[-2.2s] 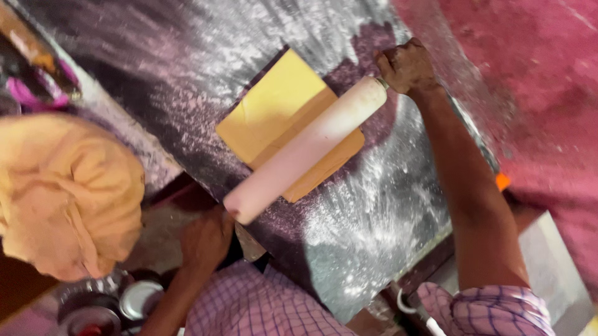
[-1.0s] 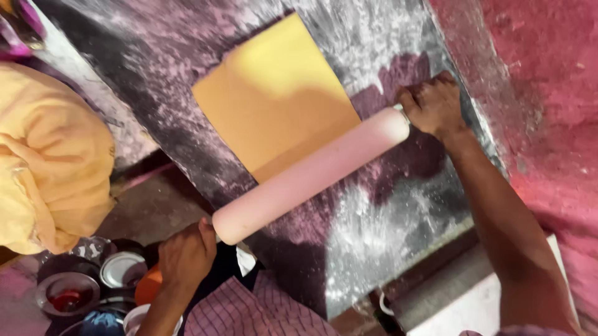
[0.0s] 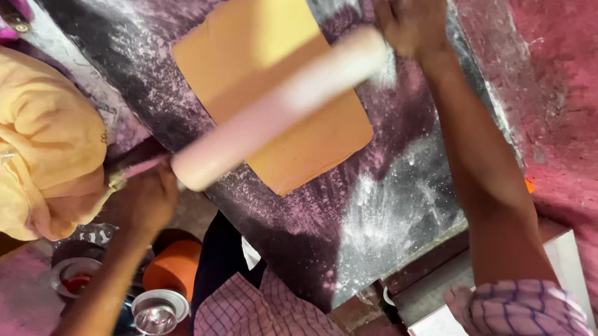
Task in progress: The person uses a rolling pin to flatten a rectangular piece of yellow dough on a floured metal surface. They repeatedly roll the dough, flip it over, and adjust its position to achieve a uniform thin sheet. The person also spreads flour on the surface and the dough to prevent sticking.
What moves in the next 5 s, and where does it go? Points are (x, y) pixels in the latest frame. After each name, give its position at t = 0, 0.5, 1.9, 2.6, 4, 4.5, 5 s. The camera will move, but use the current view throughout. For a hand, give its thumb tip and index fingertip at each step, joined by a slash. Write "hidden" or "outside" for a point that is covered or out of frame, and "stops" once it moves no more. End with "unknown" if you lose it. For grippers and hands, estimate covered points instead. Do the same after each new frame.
white rolling pin: (278, 108) (292, 191) (200, 125) (337, 75) (338, 100) (279, 94) (263, 93)
yellow dough sheet: (273, 86) (251, 100) (266, 88) (260, 72) (265, 61) (255, 70) (267, 71)
left hand: (167, 165)/(166, 188) (167, 216)/(162, 232) outside outside outside outside outside
right hand: (386, 14)/(394, 21) (402, 116)/(406, 122) (307, 199)/(301, 217) (413, 165)/(406, 171) (404, 183)/(397, 192) (362, 184)/(355, 189) (351, 177)/(344, 184)

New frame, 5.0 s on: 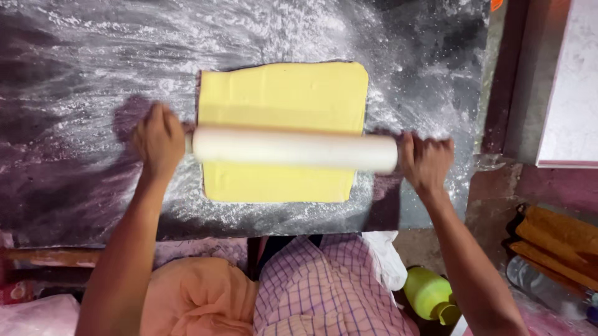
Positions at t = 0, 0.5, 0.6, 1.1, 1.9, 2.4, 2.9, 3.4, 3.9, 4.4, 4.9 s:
white rolling pin: (294, 149) (298, 43) (298, 63) (286, 197) (329, 63) (331, 209) (297, 104) outside outside stops
yellow dough sheet: (282, 131) (285, 120) (285, 125) (287, 130) (274, 121) (275, 134) (280, 124) (265, 121) (276, 121) (268, 122) (240, 123)
left hand: (170, 113)/(172, 117) outside (165, 15)/(163, 16) (171, 165)/(169, 163) (207, 21)/(200, 19) (220, 187)/(216, 185) (165, 66)/(162, 61) outside (224, 70)/(208, 34) (195, 70)/(180, 36) (226, 154)/(206, 122)
right hand: (407, 134)/(408, 141) (420, 39)/(421, 54) (419, 47)/(418, 63) (398, 175)/(399, 180) (446, 47)/(446, 67) (430, 187)/(431, 192) (413, 89)/(414, 99) outside (215, 197)/(211, 171) (203, 205)/(198, 191) (252, 157)/(269, 117)

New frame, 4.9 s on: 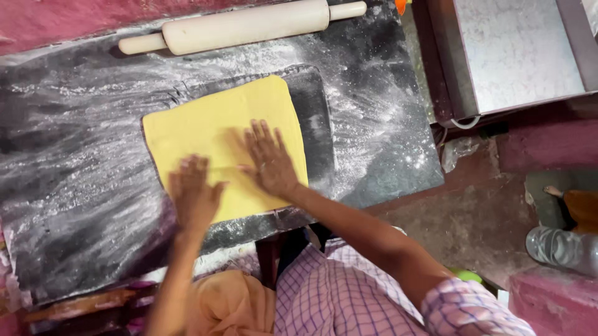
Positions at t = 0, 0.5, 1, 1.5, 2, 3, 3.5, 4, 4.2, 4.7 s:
yellow dough sheet: (227, 149) (243, 143) (244, 154) stops
pale orange cloth: (229, 306) (229, 306) (229, 306) (229, 306) (223, 332) outside stops
left hand: (220, 180)/(200, 157) (230, 191)/(217, 167) (289, 195)/(280, 183) (303, 286)/(285, 285) (230, 329)/(204, 335) (258, 302)/(217, 322) (326, 218)/(305, 204) outside outside outside
right hand: (240, 172)/(248, 135) (373, 147)/(370, 145) (422, 129)/(424, 111) (360, 150)/(355, 150) (300, 194)/(305, 196) (336, 175)/(344, 144) (385, 129)/(385, 107) (205, 303)/(181, 295) outside outside

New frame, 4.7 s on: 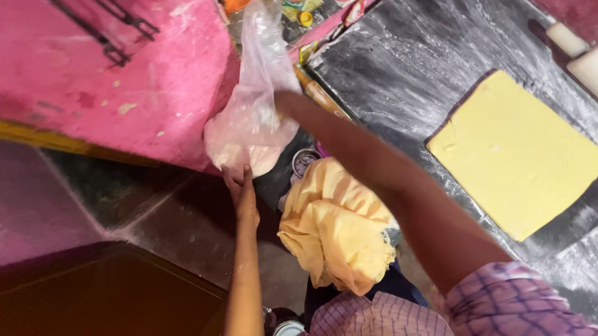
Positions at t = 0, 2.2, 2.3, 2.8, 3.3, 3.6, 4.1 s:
yellow dough sheet: (512, 154) (512, 154) (512, 154) (450, 136) (499, 139) (495, 112) (456, 127)
clear plastic bag of flour: (252, 117) (215, 104) stops
left hand: (247, 169)/(225, 168) (402, 167)/(398, 148) (388, 160)/(381, 144) (385, 131)/(374, 128) (523, 95)/(515, 85) (461, 95)/(461, 86) (386, 108)/(379, 92)
right hand: (260, 98)/(260, 95) outside outside outside (509, 245)/(507, 240) (503, 198)/(502, 194) (456, 165)/(491, 149)

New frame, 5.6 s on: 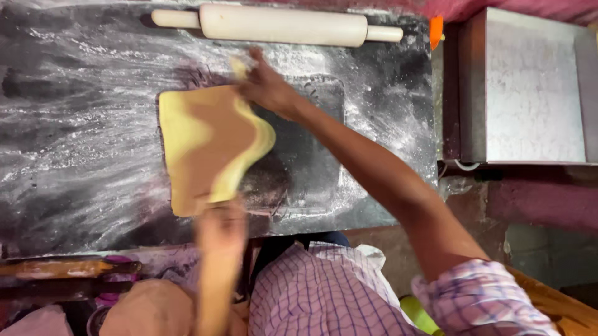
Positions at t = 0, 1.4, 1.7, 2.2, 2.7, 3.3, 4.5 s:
white rolling pin: (283, 25) (283, 25) (283, 25) (283, 25) (283, 25) (283, 25) (350, 155)
yellow dough sheet: (213, 142) (165, 142) (175, 136) (154, 132) (265, 147) (264, 123) (292, 133)
left hand: (212, 200)/(218, 193) (112, 150)/(95, 144) (137, 96)/(115, 90) (134, 104)/(121, 83) (309, 108)/(293, 94) (254, 148)/(233, 124) (310, 226)/(301, 219)
right hand: (244, 90)/(247, 61) (272, 156)/(284, 129) (150, 207)/(139, 206) (125, 187)/(115, 180) (334, 198)/(344, 180) (296, 113)/(310, 84) (394, 73)/(393, 65)

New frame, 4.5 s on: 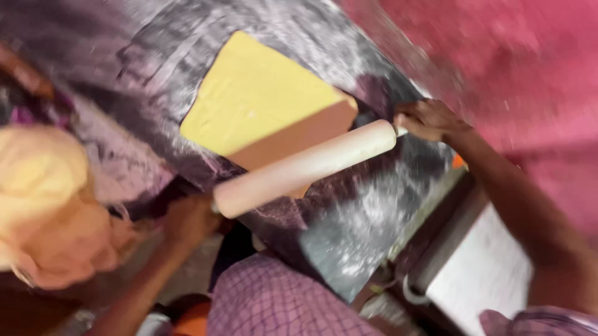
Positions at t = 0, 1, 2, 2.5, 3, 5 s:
white rolling pin: (305, 169) (206, 57) (270, 81) (170, 44) (256, 76) (279, 108)
yellow dough sheet: (266, 112) (260, 105) (251, 90) (246, 101) (240, 89) (246, 108)
left hand: (219, 211)/(216, 198) (152, 133)/(145, 138) (216, 184)/(215, 204) (106, 121)/(114, 139) (210, 171)/(212, 182) (221, 207)/(221, 223)
right hand: (393, 123)/(397, 118) outside (323, 1)/outside unknown

